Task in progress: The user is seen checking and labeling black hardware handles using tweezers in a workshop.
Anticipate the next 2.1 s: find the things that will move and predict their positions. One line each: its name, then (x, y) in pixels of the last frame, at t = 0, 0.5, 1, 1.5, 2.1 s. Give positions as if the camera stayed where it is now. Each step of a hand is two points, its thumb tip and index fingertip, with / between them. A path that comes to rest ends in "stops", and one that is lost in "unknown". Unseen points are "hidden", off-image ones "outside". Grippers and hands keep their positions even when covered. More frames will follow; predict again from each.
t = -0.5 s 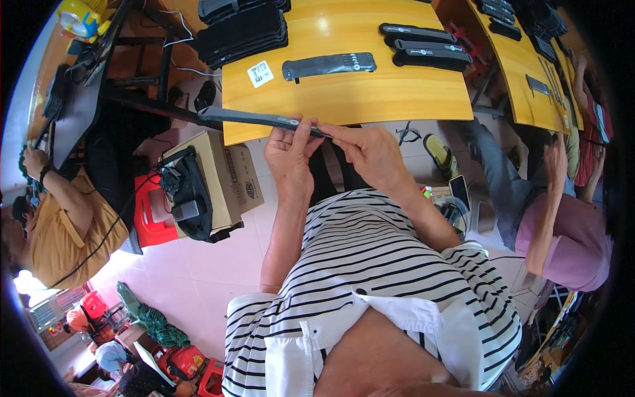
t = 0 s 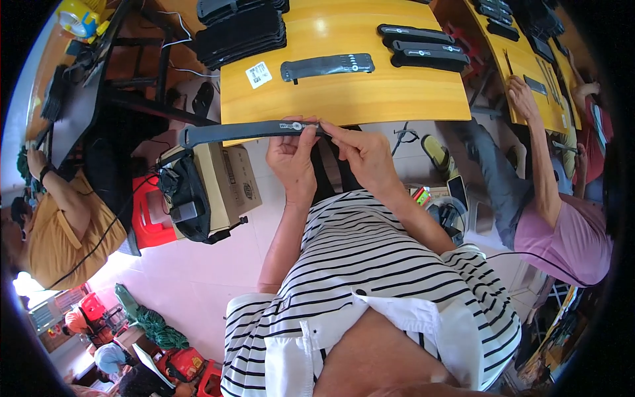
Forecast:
dark gray strap with white logo: (250, 130) (247, 138) (251, 119) (287, 120) (296, 124)
left hand: (311, 127)/(298, 118) (316, 125)/(305, 113) (313, 122)/(307, 111) (300, 132)/(314, 130) (317, 149)/(318, 158)
right hand: (339, 141)/(326, 123) (336, 138)/(331, 117) (341, 132)/(333, 118) (339, 154)/(321, 141) (329, 150)/(313, 144)

